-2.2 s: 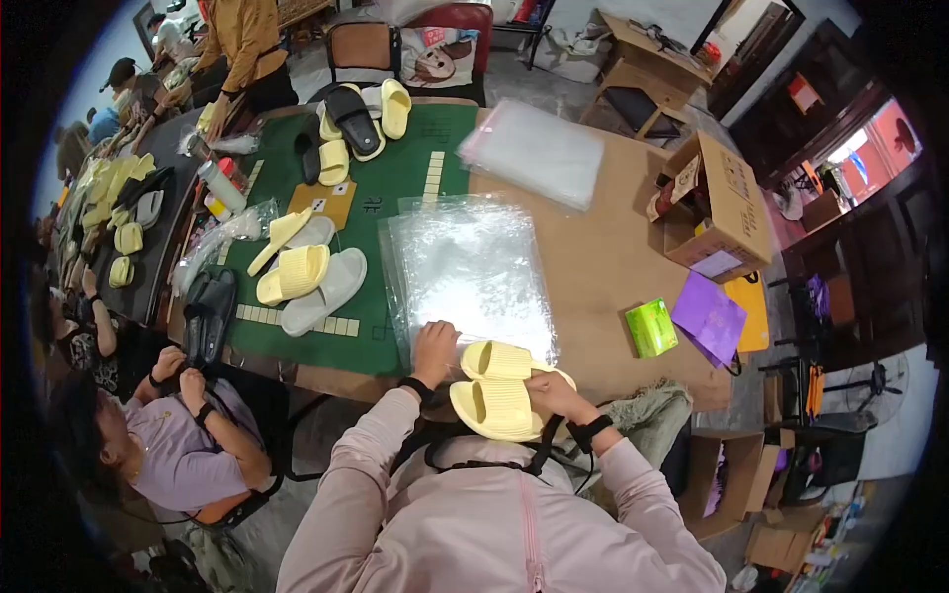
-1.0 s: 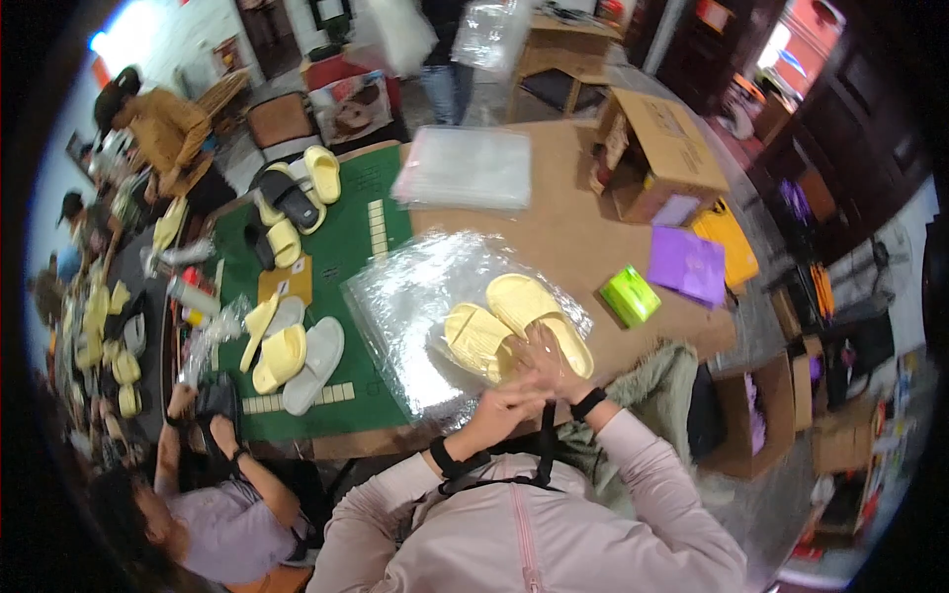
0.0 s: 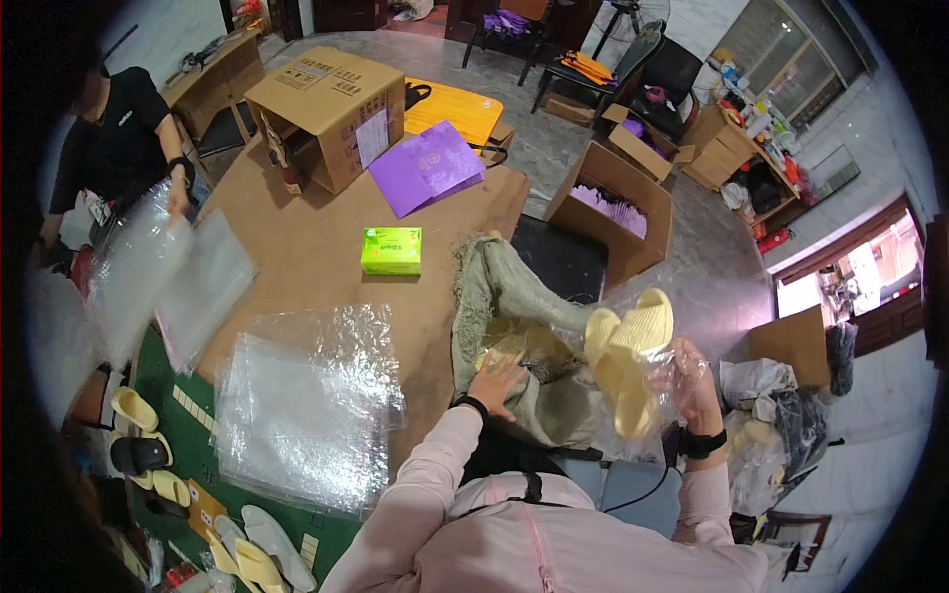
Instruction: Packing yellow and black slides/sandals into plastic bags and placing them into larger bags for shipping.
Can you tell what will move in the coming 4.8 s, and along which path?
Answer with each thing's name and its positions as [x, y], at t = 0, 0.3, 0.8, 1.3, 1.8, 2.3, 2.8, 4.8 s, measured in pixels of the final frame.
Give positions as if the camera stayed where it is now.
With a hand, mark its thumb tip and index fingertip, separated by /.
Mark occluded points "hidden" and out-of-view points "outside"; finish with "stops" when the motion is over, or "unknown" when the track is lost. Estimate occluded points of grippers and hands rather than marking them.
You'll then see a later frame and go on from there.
pair of yellow slides: [629, 360] [535, 399] [495, 386] stops
clear plastic bag: [638, 356] [549, 392] [486, 401] [486, 401] hidden hidden hidden hidden
thin stack of clear plastic bags: [307, 411] [307, 411] [316, 408] [301, 458] [301, 458] [315, 408] [298, 421] [203, 474]
thick stack of clear plastic bags: [62, 338] [62, 338] [62, 338] [170, 431] [191, 445] [168, 568] [199, 585] [311, 548]
left hand: [516, 407]/[519, 365] [482, 445]/[485, 443] [369, 399]/[366, 387] [199, 467]/[206, 424] [195, 471]/[199, 465] unknown
right hand: [679, 346]/[672, 352] [599, 343]/[598, 349] [441, 317]/[431, 297] [253, 390]/[223, 362] [285, 439]/[257, 419] [375, 432]/[355, 411] [354, 473]/[333, 458] [402, 444]/[360, 424]

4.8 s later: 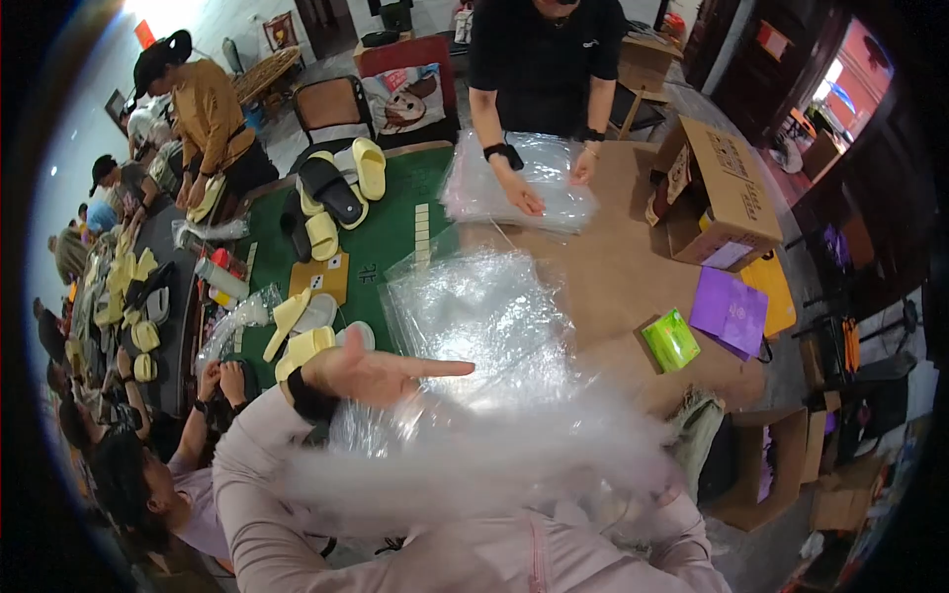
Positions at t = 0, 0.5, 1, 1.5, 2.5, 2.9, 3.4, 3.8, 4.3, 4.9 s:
thick stack of clear plastic bags: [482, 460] [520, 347] [496, 345] [485, 347] [508, 361] [489, 358] stops
left hand: [353, 323]/[467, 381] [466, 372]/[459, 352] [433, 351]/[423, 357] [443, 375]/[398, 363] [471, 383]/[442, 368] [468, 422]/[461, 396] [482, 427]/[478, 409] [467, 425]/[463, 410] [398, 412]/[389, 398] [188, 507]/[188, 464]
right hand: [580, 462]/[575, 421] [585, 339]/[585, 320] [560, 360]/[578, 336] [548, 356]/[587, 338] [564, 369]/[565, 379] [548, 363]/[584, 339] [510, 415]/[503, 391] [513, 419]/[502, 402] [489, 416]/[490, 409] [497, 420]/[496, 404]

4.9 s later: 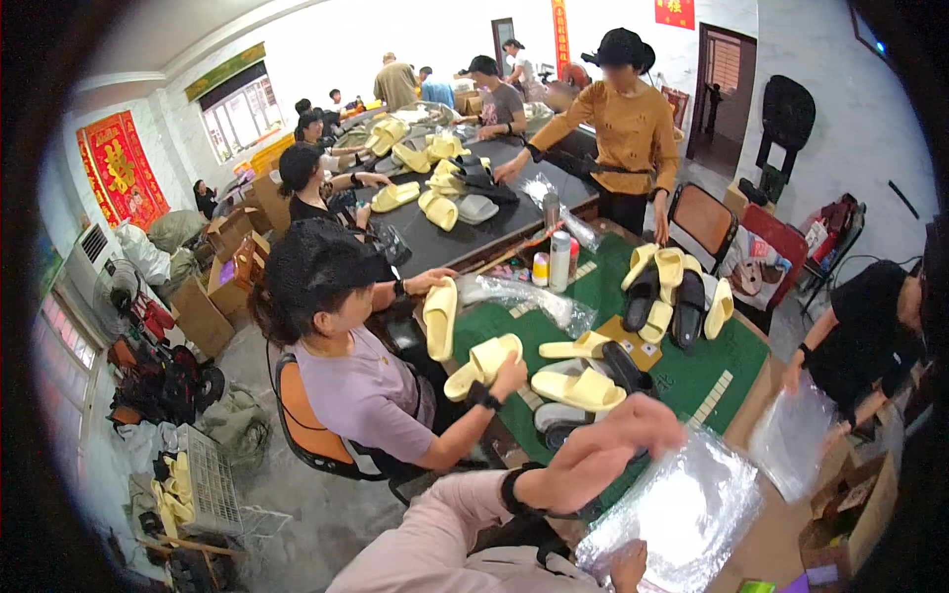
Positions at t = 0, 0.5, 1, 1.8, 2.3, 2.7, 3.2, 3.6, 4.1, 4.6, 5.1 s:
right hand: [621, 551]/[634, 541] [618, 555]/[642, 536] [618, 555]/[641, 536] [616, 558]/[642, 536] [607, 549]/[622, 527] [632, 544]/[645, 532] [631, 550]/[645, 540] [635, 547]/[648, 538] [657, 544]/[666, 536] [719, 522]/[709, 511] [637, 510]/[648, 492]

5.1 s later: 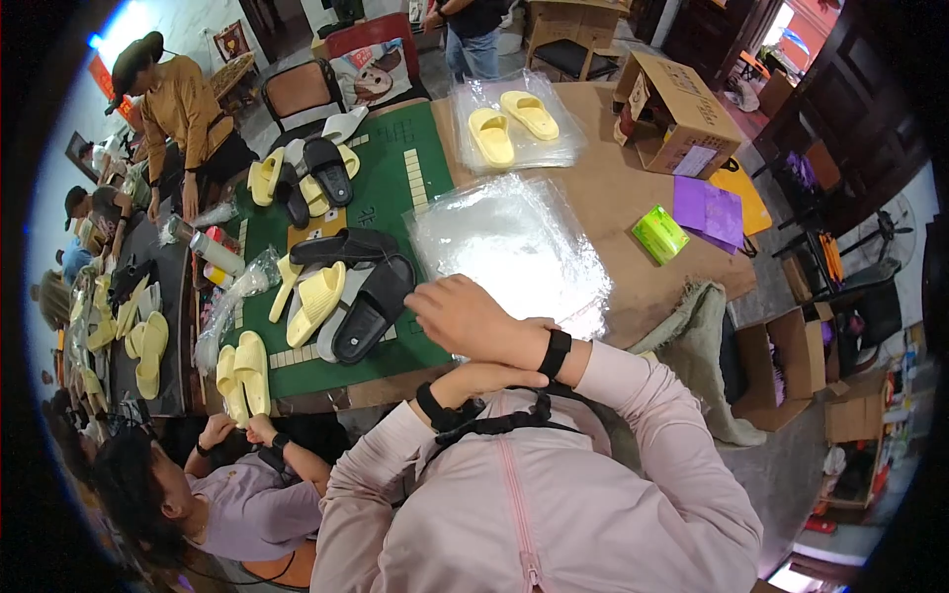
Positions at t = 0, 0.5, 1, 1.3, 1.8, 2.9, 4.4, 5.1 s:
black slide sandal: [374, 308] [374, 308] [374, 308] [374, 308] [374, 308] [374, 308] [418, 280] [474, 259]
black slide sandal: [344, 248] [344, 248] [344, 248] [344, 248] [344, 248] [344, 248] [359, 265] [427, 243]
left hand: [551, 381]/[555, 338] [547, 396]/[540, 309] [516, 390]/[514, 351] [539, 388]/[544, 342] [516, 396]/[528, 362] [517, 393]/[534, 350] [414, 259]/[419, 254] [457, 259]/[464, 249]
right hand: [429, 321]/[414, 301] [414, 338]/[402, 322] [445, 307]/[442, 299] [449, 363]/[444, 354] [435, 371]/[428, 359] [461, 373]/[448, 356] [517, 347]/[508, 319] [520, 327]/[511, 311]

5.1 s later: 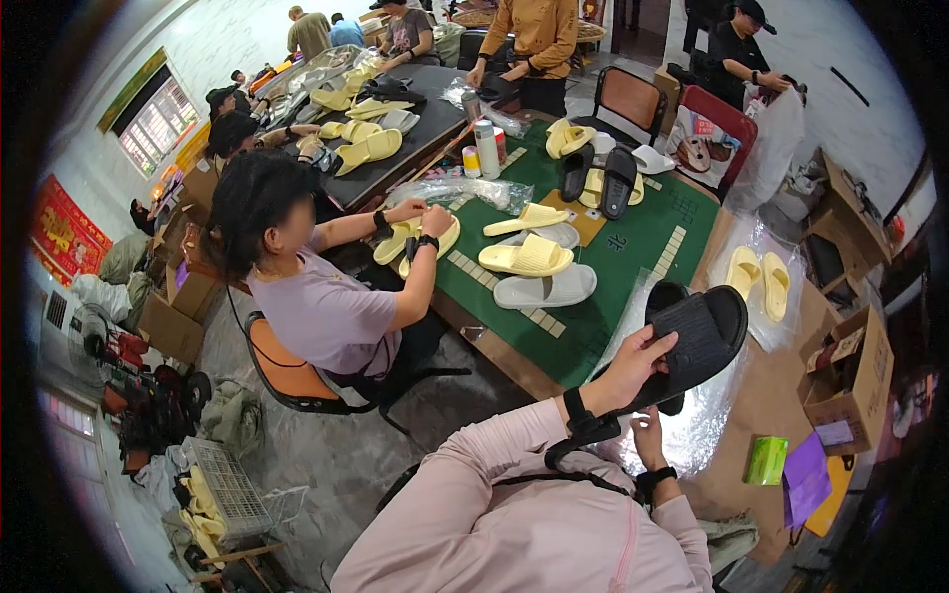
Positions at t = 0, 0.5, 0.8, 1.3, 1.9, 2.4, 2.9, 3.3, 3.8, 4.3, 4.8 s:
black slide sandal: [682, 348] [721, 416] [723, 437] [714, 409] [642, 390] [630, 383] [612, 428] [627, 399] [616, 403] [613, 409] [618, 411]
black slide sandal: [666, 308] [682, 400] [720, 402] [696, 361] [682, 409] [680, 418] [658, 438] [654, 439] [656, 438] [678, 415] [683, 419]
left hand: [672, 337]/[679, 336] [708, 395]/[718, 393] [715, 408]/[723, 406] [702, 392]/[713, 388] [641, 374]/[632, 352] [621, 395]/[616, 351] [664, 395]/[686, 375] [646, 417]/[663, 404] [614, 400]/[622, 381] [608, 406]/[599, 373] [616, 394]/[611, 397]

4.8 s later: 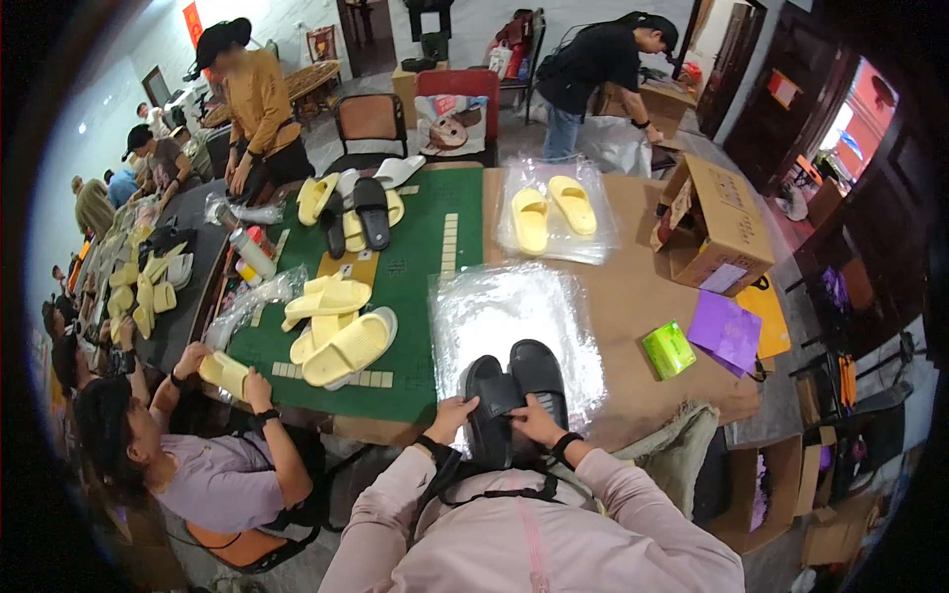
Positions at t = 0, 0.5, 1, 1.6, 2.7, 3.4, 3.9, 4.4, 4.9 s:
black slide sandal: [488, 411] [514, 386] [582, 430] [580, 455] [575, 456] [570, 444] [533, 388] [509, 393] [541, 396]
black slide sandal: [538, 388] [549, 348] [578, 377] [556, 419] [564, 425] [595, 396] [583, 367] [552, 374] [584, 366]
clear plastic bag: hidden hidden [508, 355] [511, 354] [511, 357] [521, 359] [531, 358] [545, 368] [569, 370]
left hand: [474, 398]/[474, 402] [502, 422]/[502, 398] [492, 430]/[495, 416] [492, 438]/[495, 422] [510, 419]/[510, 417] [528, 407]/[528, 402] [550, 443]/[550, 440] [540, 412]/[542, 411] [578, 425]/[578, 422]
right hand: [509, 424]/[509, 417] [535, 396]/[537, 385] [599, 416]/[594, 409] [596, 447]/[584, 446] [611, 444]/[606, 445] [591, 432]/[586, 425] [553, 407]/[558, 394] [545, 421]/[545, 404] [592, 430]/[594, 414]

